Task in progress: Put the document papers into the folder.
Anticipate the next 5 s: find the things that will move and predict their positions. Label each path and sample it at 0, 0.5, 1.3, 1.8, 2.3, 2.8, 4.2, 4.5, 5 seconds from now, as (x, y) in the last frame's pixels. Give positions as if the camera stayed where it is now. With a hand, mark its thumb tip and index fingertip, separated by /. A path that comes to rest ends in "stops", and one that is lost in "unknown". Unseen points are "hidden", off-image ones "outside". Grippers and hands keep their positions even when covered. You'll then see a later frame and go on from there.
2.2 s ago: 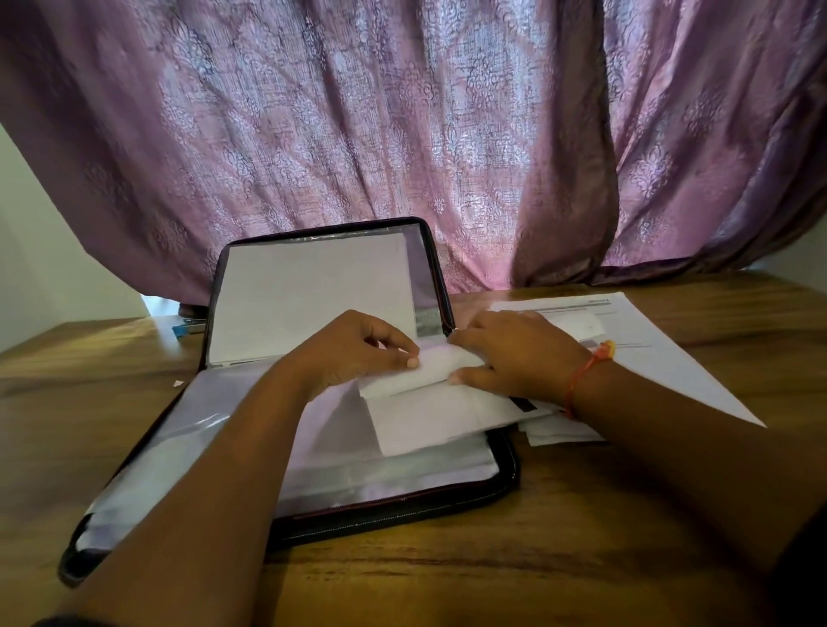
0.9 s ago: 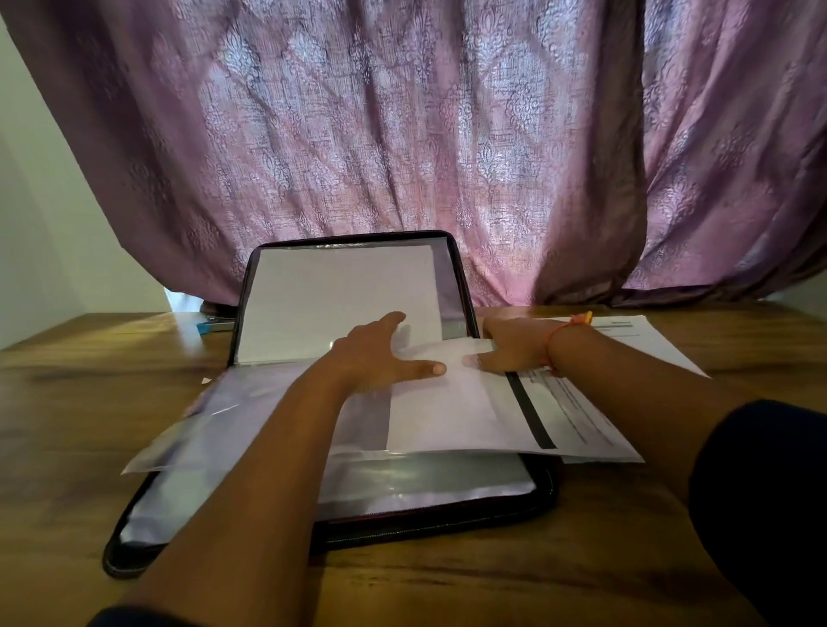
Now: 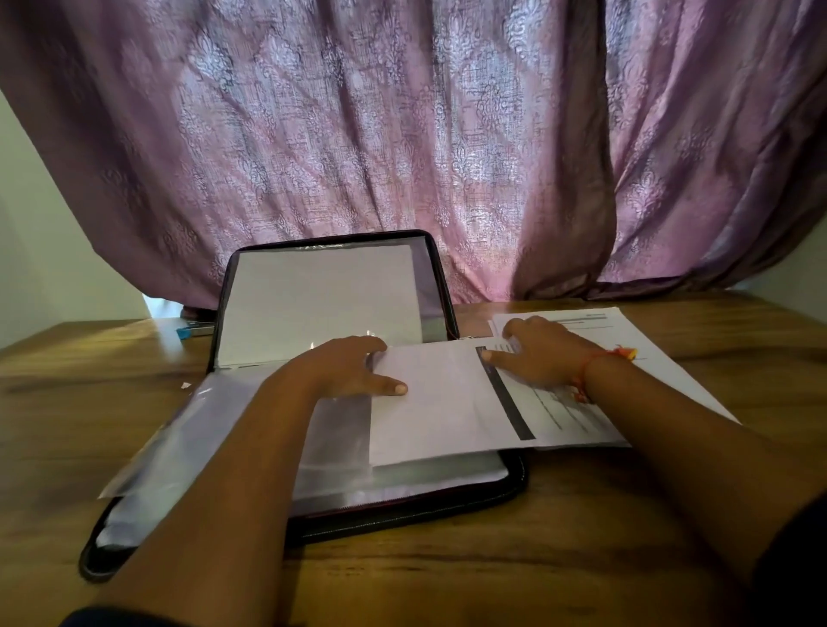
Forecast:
printed document with dark bands: (488, 397) (484, 399) (349, 418) (323, 421) (301, 421) (294, 416) (283, 399) (303, 374) (284, 288)
left hand: (403, 384)/(385, 346) (418, 379)/(398, 353) (424, 386)/(411, 356) (429, 386)/(412, 352) (428, 380)/(411, 357) (436, 391)/(412, 364) (427, 413)/(428, 408) (392, 332)/(396, 335) (379, 223)/(391, 221)
right hand: (480, 354)/(504, 334) (542, 339)/(561, 336) (476, 360)/(471, 352) (457, 347)/(446, 331) (446, 333)/(440, 329) (463, 340)/(463, 346) (479, 361)/(485, 366) stops

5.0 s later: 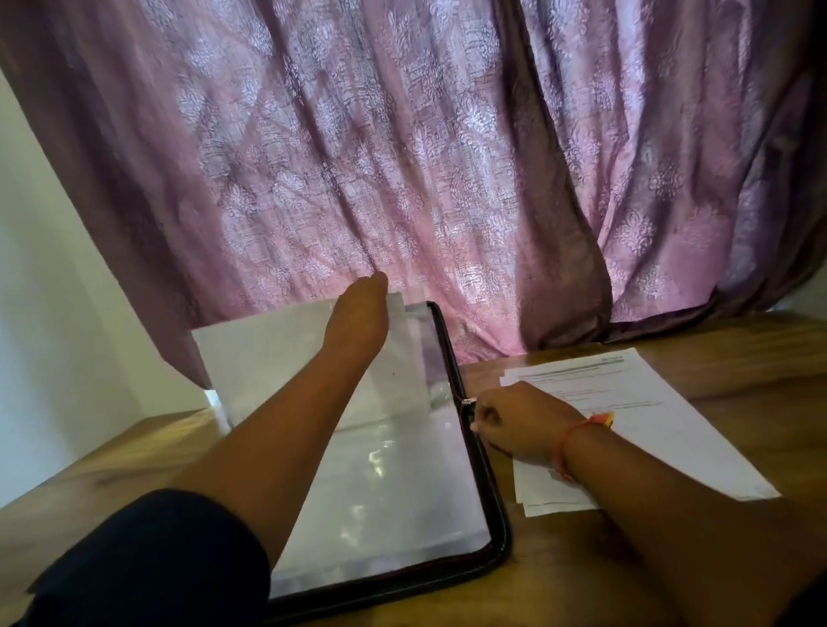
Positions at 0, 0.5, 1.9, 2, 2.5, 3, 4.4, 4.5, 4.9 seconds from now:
printed document with dark bands: (310, 368) (335, 383) stops
printed white document sheets: (623, 429) (623, 429) (603, 415) (598, 410) (502, 381) (464, 368) (483, 417) (479, 427) (505, 441)
left hand: (367, 307)/(377, 303) (430, 366)/(399, 309) (552, 419)/(549, 400) (540, 415)/(542, 398) (441, 375)/(448, 354) (413, 393)/(418, 373) (404, 410)/(410, 394) (412, 413)/(419, 400) (439, 415)/(446, 406)
right hand: (471, 420)/(481, 426) (469, 422)/(477, 422) (633, 358)/(633, 356) (627, 348)/(624, 352) (556, 359)/(540, 348) (525, 368)/(522, 356) (543, 320)/(555, 303) (516, 319)/(524, 305) (460, 406)/(469, 398)

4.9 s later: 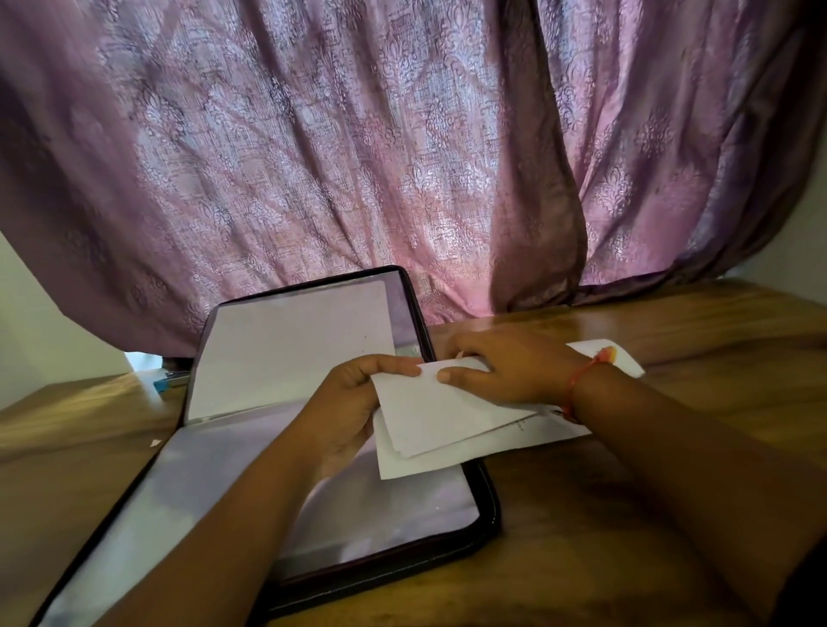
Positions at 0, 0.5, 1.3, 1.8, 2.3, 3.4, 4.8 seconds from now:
printed white document sheets: (491, 407) (561, 386) (570, 393) (522, 429) (512, 435) (477, 412) (483, 418)
left hand: (416, 380)/(423, 370) (416, 429)/(397, 404) (377, 394)/(377, 408) (390, 400)/(389, 405) (397, 414)/(398, 415) (400, 395)/(380, 432) (406, 411)/(395, 383)
right hand: (439, 370)/(446, 361) (485, 345)/(489, 333) (484, 349)/(500, 346) (438, 410)/(459, 404) (471, 471)/(438, 412) (423, 401)/(435, 389) (475, 364)/(452, 366)

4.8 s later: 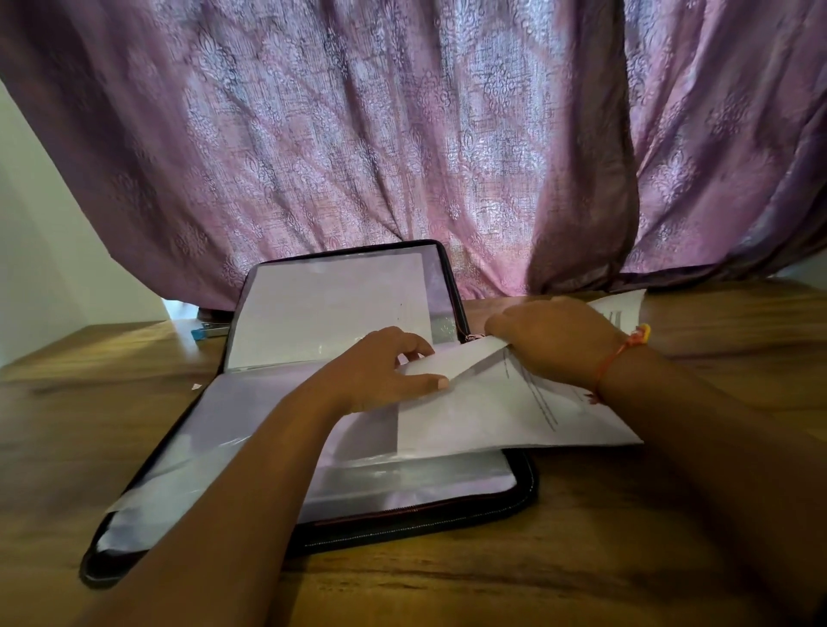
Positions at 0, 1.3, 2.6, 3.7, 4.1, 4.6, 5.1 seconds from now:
printed white document sheets: (519, 392) (508, 400) (507, 407) (501, 406) (518, 403) (447, 413) (401, 415)
left hand: (444, 377)/(432, 351) (419, 372)/(406, 344) (385, 351)/(397, 345) (430, 389)/(412, 361) (452, 397)/(433, 353) (457, 405)/(434, 355) (439, 400)/(425, 359)
right hand: (515, 339)/(493, 338) (489, 348)/(485, 335) (456, 354)/(453, 354) (487, 342)/(480, 345) (561, 350)/(591, 350) (523, 349)/(524, 348) (502, 371)/(498, 368)

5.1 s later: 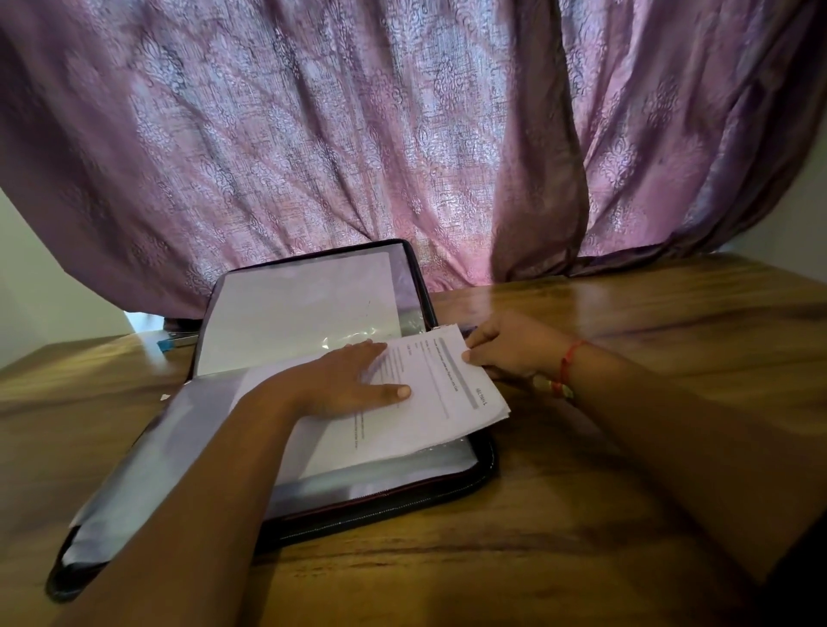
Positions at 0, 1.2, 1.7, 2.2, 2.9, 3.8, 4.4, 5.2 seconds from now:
black zippered document folder: (297, 401) (297, 401) (297, 401) (297, 401) (318, 387) (314, 366) (321, 432) (316, 441)
printed document with dark bands: (300, 310) (300, 310) (300, 310) (300, 310) (300, 310) (278, 287) hidden hidden
printed white document sheets: (372, 407) (307, 421) (279, 425) (285, 429) (317, 429) (317, 429) (317, 429) hidden
left hand: (407, 389)/(394, 351) (405, 393)/(385, 344) (405, 394)/(387, 344) (405, 403)/(389, 353) (207, 342)/(221, 341) (187, 288)/(139, 211) (162, 479)/(233, 401) (359, 473)/(373, 410)
right hand: (467, 357)/(464, 355) (431, 369)/(431, 351) (410, 369)/(417, 348) (424, 373)/(428, 343) (400, 385)/(404, 382) (416, 367)/(423, 379) (456, 355)/(456, 358) (478, 349)/(460, 352)

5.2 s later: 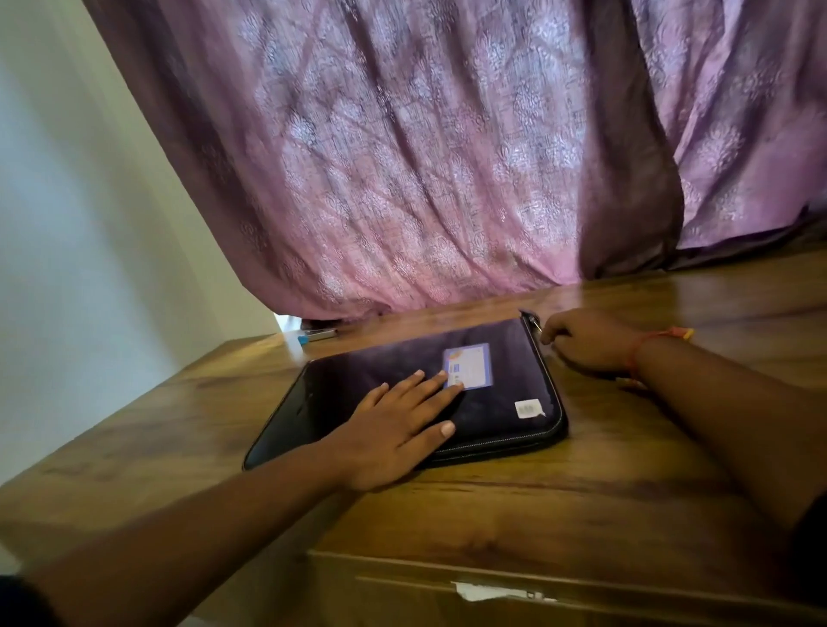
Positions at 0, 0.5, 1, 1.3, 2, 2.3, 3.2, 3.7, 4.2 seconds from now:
black zippered document folder: (413, 401) (413, 401) (413, 401) (409, 398) (414, 394) (417, 395) (408, 394) (396, 393) (394, 390)
left hand: (447, 425)/(459, 382) (518, 320)/(511, 305) (515, 314)/(538, 314) (529, 310)/(532, 306) (525, 310)/(534, 306) (537, 308)/(536, 307) (513, 292)/(513, 293) (492, 295)/(492, 296) (486, 294)/(486, 295)
right hand: (557, 337)/(541, 341) (553, 335)/(546, 333) (535, 342)/(533, 344) (542, 330)/(535, 330) (537, 331)/(530, 328) (545, 328)/(545, 319) (537, 323)/(524, 324) (537, 351)/(529, 347) (558, 376)/(541, 372)

